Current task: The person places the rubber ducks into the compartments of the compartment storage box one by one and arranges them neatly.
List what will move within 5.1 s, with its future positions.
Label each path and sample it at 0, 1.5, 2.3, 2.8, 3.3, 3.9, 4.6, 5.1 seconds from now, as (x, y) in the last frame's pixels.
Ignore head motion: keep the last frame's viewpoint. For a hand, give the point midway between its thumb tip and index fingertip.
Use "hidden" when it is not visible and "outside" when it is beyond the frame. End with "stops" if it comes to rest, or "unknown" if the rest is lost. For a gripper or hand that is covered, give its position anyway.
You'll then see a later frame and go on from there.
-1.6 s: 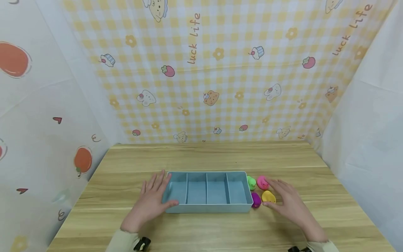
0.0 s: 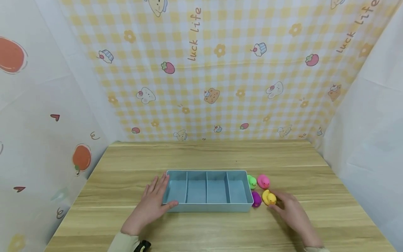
yellow rubber duck: (269, 197) (267, 191) (255, 184) (249, 182) (244, 182) (237, 183) (232, 182) (225, 182)
right hand: (268, 200) (265, 193) (253, 186) (247, 185) (243, 184) (236, 187) (229, 186) (224, 186)

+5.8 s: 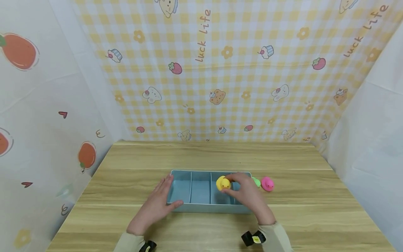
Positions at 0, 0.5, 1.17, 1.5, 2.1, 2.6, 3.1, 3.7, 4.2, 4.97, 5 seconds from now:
yellow rubber duck: (224, 183) (215, 182) (209, 182) (204, 181) (196, 181) (189, 181) (184, 184) (181, 186) (180, 189) stops
right hand: (221, 188) (212, 186) (205, 185) (201, 185) (192, 185) (184, 185) (178, 188) (176, 190) stops

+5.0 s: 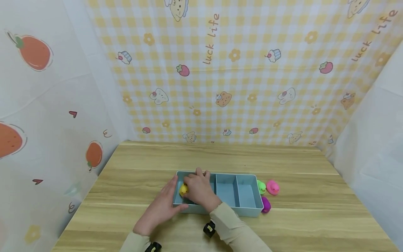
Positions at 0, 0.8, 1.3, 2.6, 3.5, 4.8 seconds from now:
right hand: (181, 193) (181, 194) (180, 193) (192, 187) (204, 187) (224, 184)

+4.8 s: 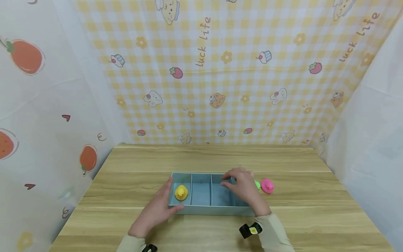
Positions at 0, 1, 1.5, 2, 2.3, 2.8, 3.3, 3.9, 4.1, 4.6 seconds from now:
right hand: (219, 183) (237, 183) (250, 188) (257, 196) (257, 202) (255, 205) (256, 206) (256, 204) (258, 203) (261, 200)

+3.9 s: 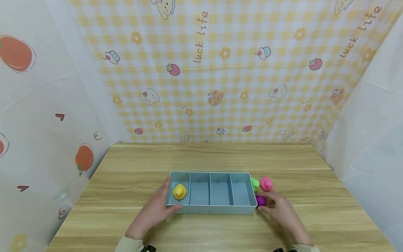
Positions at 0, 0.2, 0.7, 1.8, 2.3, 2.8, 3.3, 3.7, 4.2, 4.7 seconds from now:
purple rubber duck: (260, 202) (261, 201) (262, 198) (264, 191) (262, 190) (258, 190) (255, 191) (252, 191) (247, 192) (244, 193)
right hand: (255, 203) (257, 202) (260, 199) (262, 192) (259, 190) (256, 192) (253, 193) (250, 194) (245, 194) (240, 196)

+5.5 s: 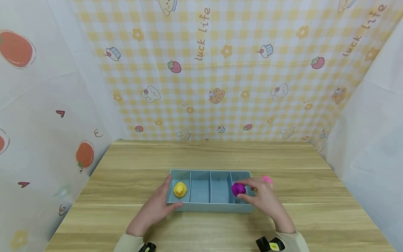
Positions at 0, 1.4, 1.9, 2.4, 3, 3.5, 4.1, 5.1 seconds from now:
purple rubber duck: (239, 190) (229, 189) (226, 190) (222, 190) (216, 188) (209, 187) (199, 186) (198, 189)
right hand: (235, 192) (226, 192) (222, 192) (218, 192) (211, 190) (205, 190) (194, 189) (194, 191)

